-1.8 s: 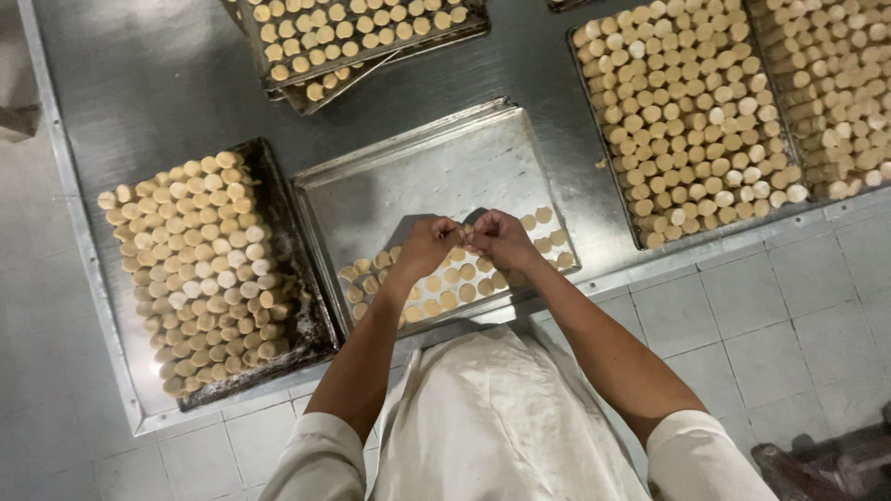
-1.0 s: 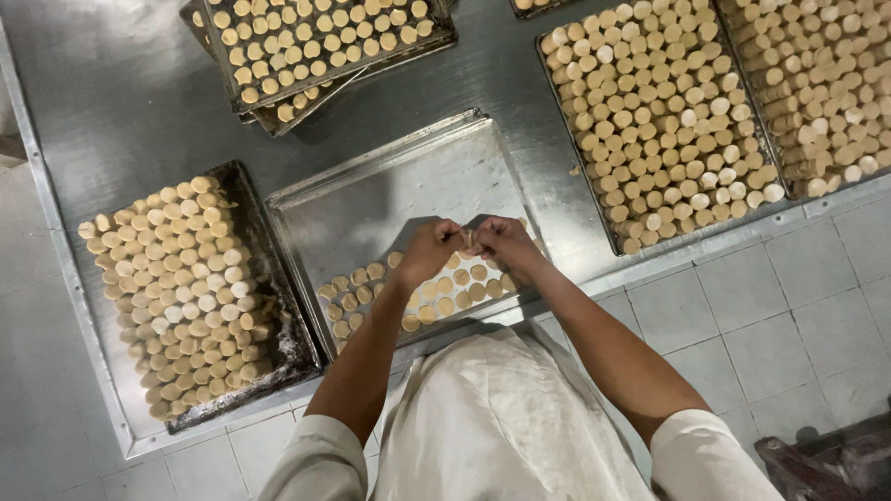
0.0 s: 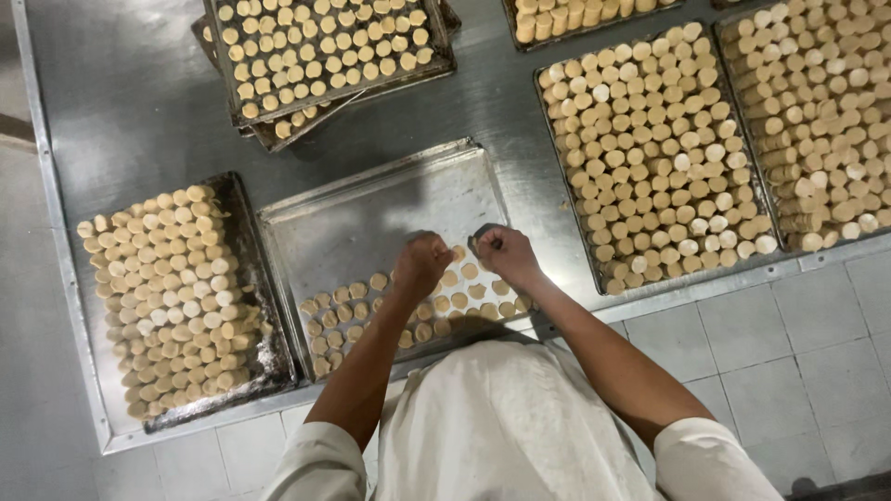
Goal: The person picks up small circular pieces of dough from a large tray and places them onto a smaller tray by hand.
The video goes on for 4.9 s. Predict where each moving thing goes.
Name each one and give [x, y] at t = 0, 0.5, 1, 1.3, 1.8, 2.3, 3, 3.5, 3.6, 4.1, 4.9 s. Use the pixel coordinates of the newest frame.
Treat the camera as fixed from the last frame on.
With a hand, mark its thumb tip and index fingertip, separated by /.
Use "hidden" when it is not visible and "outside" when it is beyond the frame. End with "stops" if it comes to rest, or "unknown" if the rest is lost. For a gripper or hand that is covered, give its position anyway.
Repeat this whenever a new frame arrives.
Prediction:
stack of dough discs: [196, 195] [196, 195] [196, 195] [196, 195] [196, 195] [206, 175] [218, 193] [341, 240] [368, 245] [521, 238] [507, 216]
left hand: [454, 251]/[444, 253] [485, 249]/[483, 247] [413, 285]/[412, 283] [249, 370]/[239, 357] [195, 440]/[193, 430] [166, 426]/[167, 416] [178, 361]/[176, 351] [279, 258]/[279, 253] [317, 258]/[319, 257] [476, 232]/[474, 230] [483, 211]/[481, 209]
right hand: [481, 248]/[482, 250] [496, 243]/[493, 249] [434, 249]/[420, 268] [260, 322]/[265, 323] [170, 208]/[146, 178] [164, 195]/[158, 183] [171, 204]/[171, 192] [296, 259]/[292, 242] [332, 259]/[331, 244] [510, 245]/[513, 229] [495, 220]/[496, 205]

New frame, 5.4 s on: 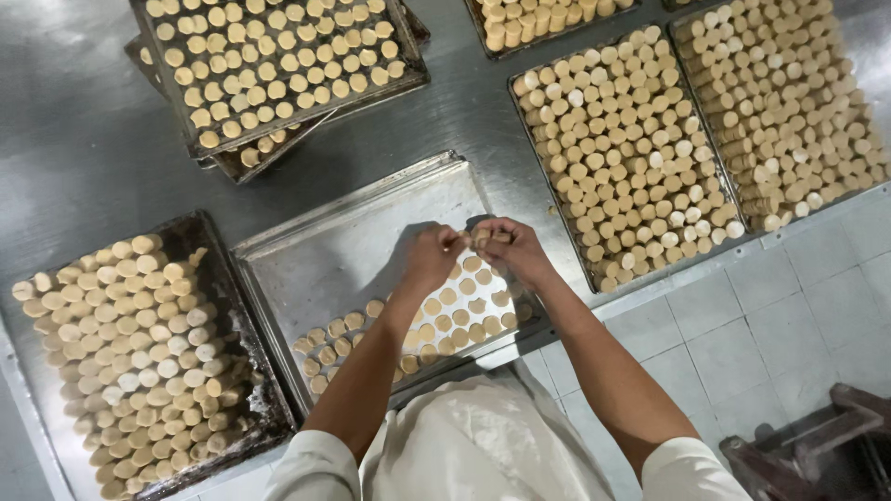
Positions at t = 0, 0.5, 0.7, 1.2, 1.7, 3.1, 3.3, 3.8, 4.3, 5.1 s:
stack of dough discs: [483, 239] [453, 257] [445, 262] [403, 279] [390, 286] [329, 317] [320, 318] [283, 332] [264, 342] [258, 340]
left hand: [464, 245]/[457, 244] [435, 262]/[435, 257] [414, 266]/[408, 266] [390, 283]/[386, 280] [380, 289]/[381, 285] [310, 320]/[316, 318] [305, 325]/[303, 325] [270, 338]/[277, 334] [246, 340]/[251, 337] [242, 346]/[244, 343]
right hand: [483, 244]/[480, 230] [450, 264]/[444, 251] [438, 266]/[434, 251] [405, 282]/[409, 279] [398, 285]/[397, 290] [336, 308]/[332, 307] [325, 317]/[325, 306] [288, 331]/[286, 321] [271, 343]/[266, 330] [258, 337]/[260, 330]

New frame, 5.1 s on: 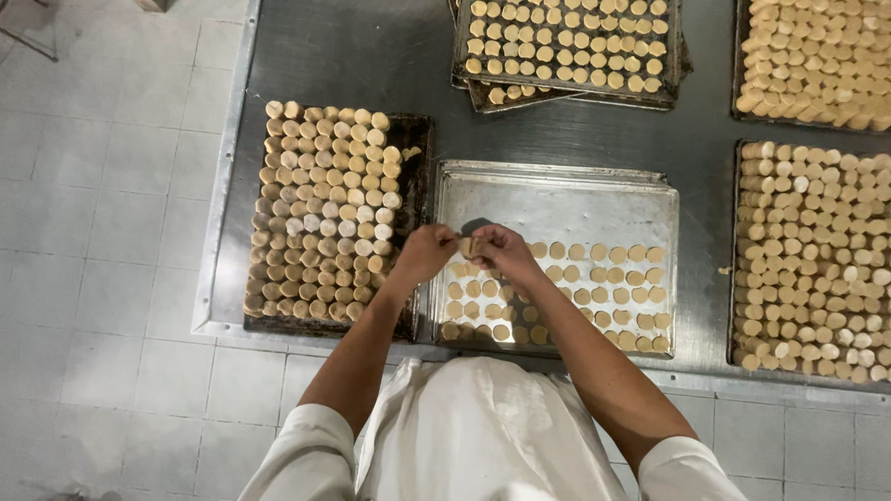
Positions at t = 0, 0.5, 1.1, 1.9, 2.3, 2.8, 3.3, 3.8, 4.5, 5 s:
stack of dough discs: [471, 246] [487, 236] [509, 232] [531, 227] [549, 227] [567, 237] [589, 241] hidden hidden hidden
left hand: [460, 243]/[456, 243] [464, 227]/[457, 234] [506, 229]/[499, 226] [501, 224]/[488, 226] [544, 226]/[541, 224] [562, 230]/[556, 231] [589, 236]/[584, 235] [510, 217]/[506, 218] [410, 270]/[411, 261] [360, 286]/[358, 273]
right hand: [474, 244]/[473, 239] [486, 235]/[483, 225] [508, 236]/[506, 224] [527, 228]/[528, 222] [547, 234]/[551, 223] [564, 242]/[571, 241] [589, 247]/[591, 247] [596, 233]/[596, 227] [539, 230]/[543, 224] [383, 169]/[369, 136]

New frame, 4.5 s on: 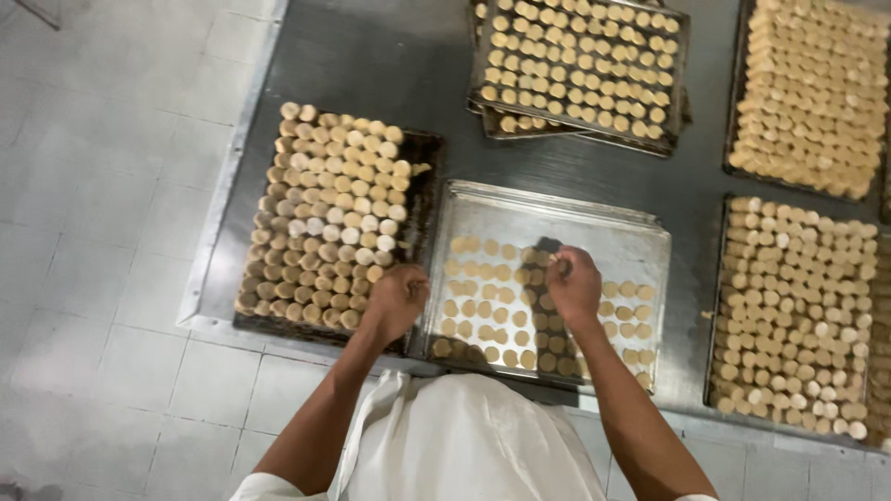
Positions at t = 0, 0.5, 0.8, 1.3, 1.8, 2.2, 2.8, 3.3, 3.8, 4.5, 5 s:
stack of dough discs: [401, 170] [401, 170] [420, 167] [415, 179] [468, 239] [538, 273] [612, 299] [613, 294] [645, 293] [682, 294] [681, 282]
left hand: [421, 286]/[423, 276] [369, 296]/[369, 282] [363, 300]/[364, 290] [387, 295]/[388, 284] [447, 243]/[445, 234] [539, 272]/[541, 265] [592, 267]/[584, 266] [620, 279]/[617, 277] [642, 278]/[632, 276] [702, 288]/[694, 286] [704, 275]/[699, 275]
right hand: [550, 262]/[554, 257] [403, 182]/[394, 147] [417, 171]/[414, 159] [417, 183]/[404, 169] [473, 225]/[463, 223] [545, 273]/[539, 262] [627, 301]/[626, 288] [641, 292]/[635, 285] [663, 295]/[661, 284] [698, 297]/[696, 287] [710, 286]/[704, 276]

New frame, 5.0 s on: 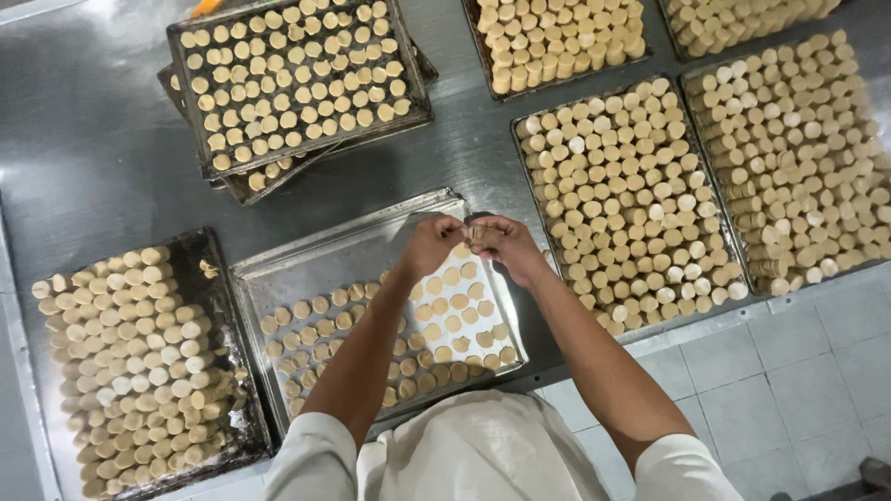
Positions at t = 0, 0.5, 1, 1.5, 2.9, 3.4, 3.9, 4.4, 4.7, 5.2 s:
stack of dough discs: [476, 234] [462, 234] [437, 243] [419, 244] [426, 244] [437, 246] [420, 248] [418, 253] [409, 253] [389, 266]
left hand: [463, 231]/[464, 230] [435, 233]/[432, 231] [406, 242]/[404, 244] [400, 243]/[400, 242] [416, 245]/[413, 247] [394, 238]/[399, 245] [412, 247]/[413, 249] [400, 252]/[397, 249] [384, 260]/[377, 263] [362, 259]/[365, 259]
right hand: [479, 234]/[475, 225] [455, 234]/[452, 225] [438, 240]/[443, 233] [424, 244]/[426, 241] [434, 243]/[435, 245] [441, 237]/[437, 238] [428, 246]/[427, 253] [415, 243]/[416, 251] [405, 262]/[405, 245] [394, 261]/[388, 253]

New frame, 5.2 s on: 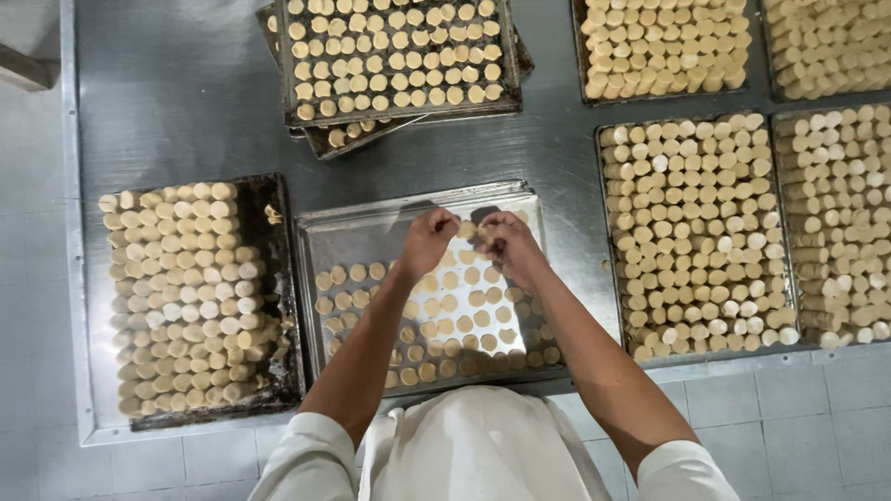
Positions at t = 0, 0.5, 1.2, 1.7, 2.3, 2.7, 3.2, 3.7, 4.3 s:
stack of dough discs: [483, 238] [456, 231] [427, 234] [406, 236] [448, 249] [455, 255] [418, 242] [403, 239] [364, 241]
left hand: [458, 225]/[459, 226] [446, 229]/[446, 228] [399, 228]/[397, 226] [390, 231]/[392, 230] [388, 236]/[383, 227] [359, 225]/[361, 220] [384, 237]/[380, 228] [370, 233]/[367, 231] [346, 242]/[351, 239]
right hand: [490, 235]/[485, 225] [463, 232]/[461, 221] [426, 233]/[424, 221] [413, 231]/[414, 223] [442, 245]/[450, 241] [453, 257]/[458, 254] [415, 249]/[418, 235] [400, 241]/[401, 229] [367, 242]/[364, 234]

